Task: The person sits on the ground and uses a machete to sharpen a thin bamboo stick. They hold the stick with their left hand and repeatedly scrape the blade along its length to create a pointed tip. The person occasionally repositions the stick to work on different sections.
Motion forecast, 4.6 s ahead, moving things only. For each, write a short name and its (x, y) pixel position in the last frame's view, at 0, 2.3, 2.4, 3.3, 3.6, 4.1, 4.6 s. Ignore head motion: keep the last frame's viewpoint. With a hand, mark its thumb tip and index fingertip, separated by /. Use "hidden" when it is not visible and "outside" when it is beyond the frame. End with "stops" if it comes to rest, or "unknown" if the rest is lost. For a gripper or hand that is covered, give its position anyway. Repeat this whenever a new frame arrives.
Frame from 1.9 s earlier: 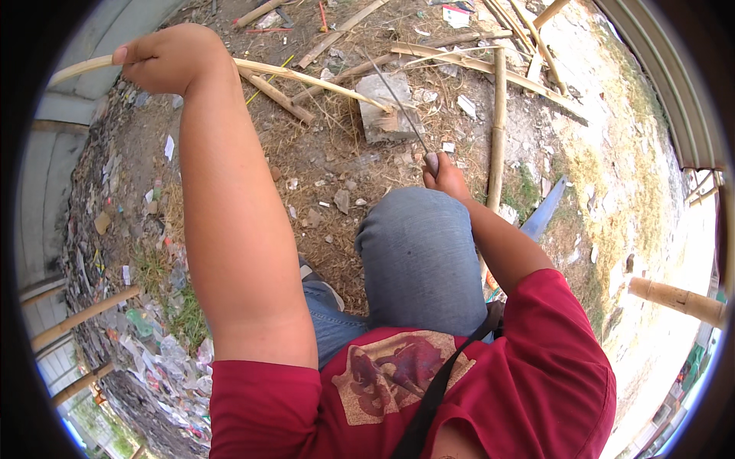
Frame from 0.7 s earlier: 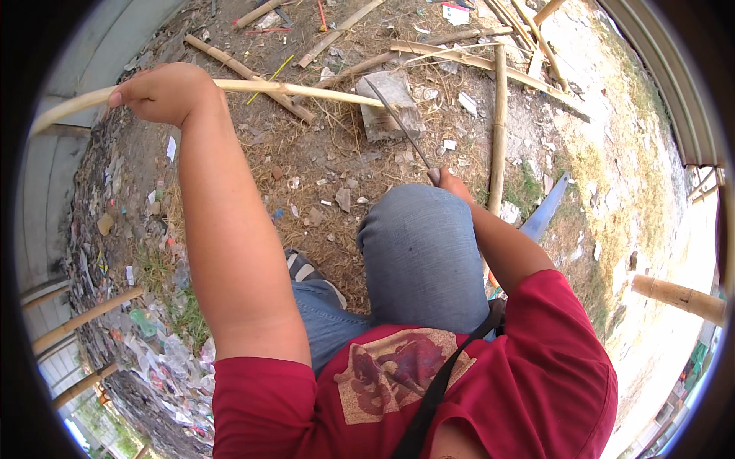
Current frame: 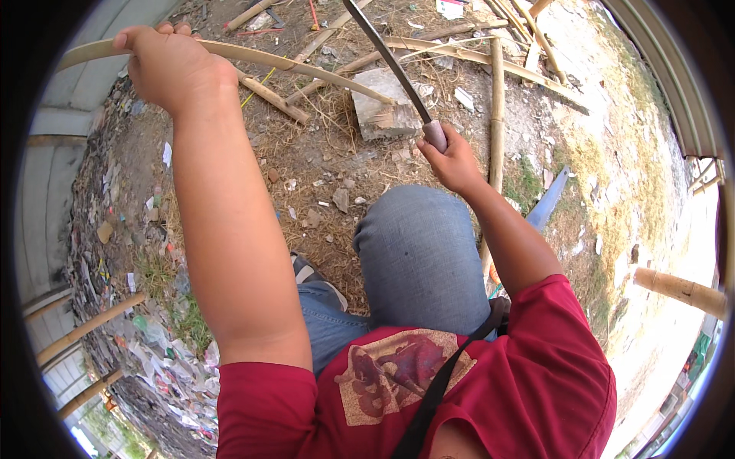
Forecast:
machete with brown handle: (396, 69) (370, 102) (370, 97) (340, 80) (396, 104) (406, 115) (415, 121)
long thin bamboo strip: (235, 52) (234, 61) (231, 60) (236, 52) (234, 48) (235, 51) (231, 72)
left hand: (119, 49)/(156, 34) (129, 40)/(163, 37) (130, 39)/(164, 35) (132, 30)/(162, 29) (133, 31)/(167, 31) (129, 34)/(165, 33) (120, 72)/(150, 64)
right hand: (418, 142)/(428, 134) (412, 151)/(412, 136) (414, 150)/(413, 137) (405, 147)/(406, 133) (426, 149)/(429, 141) (437, 162)/(439, 153) (447, 173)/(450, 163)

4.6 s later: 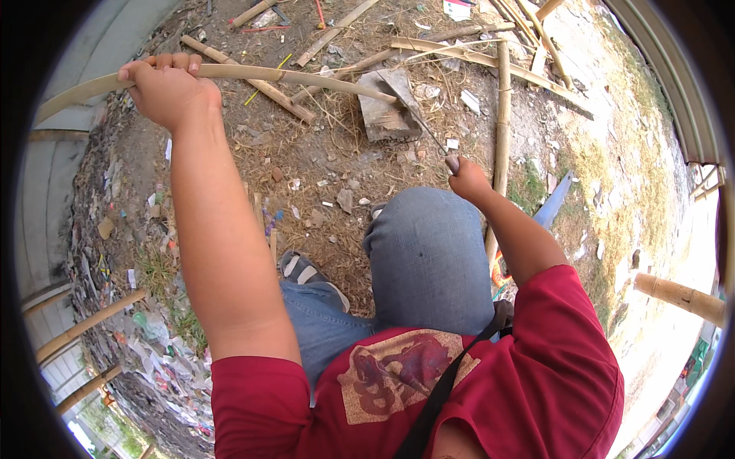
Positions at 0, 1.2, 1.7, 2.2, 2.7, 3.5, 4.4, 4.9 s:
machete with brown handle: (420, 122) (318, 20) (210, 52) (233, 44) (334, 3) (294, 6) (222, 94) (206, 125)
long thin bamboo strip: (235, 71) (166, 117) (145, 202) (147, 205) (219, 140) (182, 135) (182, 128) (178, 136)
left hand: (121, 71)/(152, 63) (64, 248)/(73, 219) (99, 271)/(107, 261) (96, 258)/(102, 247) (167, 199)/(152, 187) (167, 209)/(165, 218) (195, 200)/(186, 212) (199, 195)/(190, 205)
right hand: (451, 174)/(454, 164) (330, 81)/(338, 81) (233, 125)/(237, 112) (243, 110)/(245, 96) (310, 56)/(312, 45) (322, 58)/(333, 54) (285, 133)/(289, 123) (282, 149)/(282, 134)

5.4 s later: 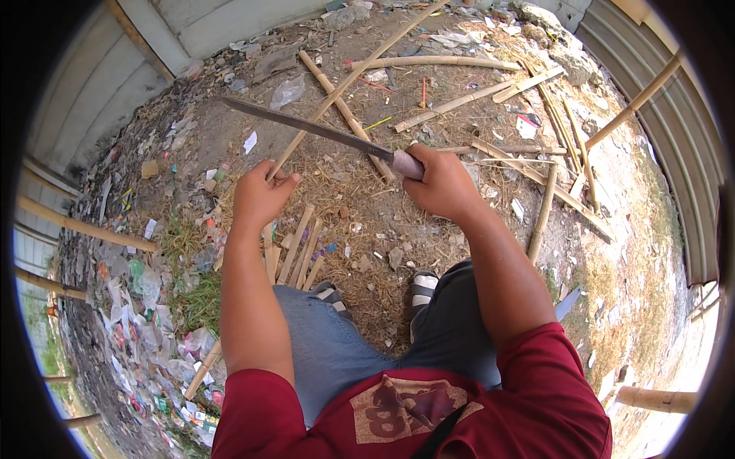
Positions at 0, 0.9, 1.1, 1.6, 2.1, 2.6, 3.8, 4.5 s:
machete with brown handle: (339, 138) (322, 142) (440, 79) (379, 84) (388, 87) (399, 89) (489, 113) (465, 108)
long thin bamboo strip: (324, 108) (357, 123) (342, 129) (343, 107) (340, 109) (329, 118) (230, 204) (261, 312)
left hand: (297, 178)/(278, 183) (305, 163)/(285, 163) (295, 169)/(276, 173) (292, 163)/(270, 169) (302, 168)/(271, 172) (281, 155)/(261, 161) (216, 224)/(206, 243) (272, 340)/(255, 333)
right hand: (413, 175)/(415, 160) (403, 169)/(413, 158) (440, 138)/(450, 137) (433, 149)/(442, 143) (436, 148)/(447, 142) (436, 150)/(451, 145) (472, 137)/(479, 140) (457, 134)/(462, 134)

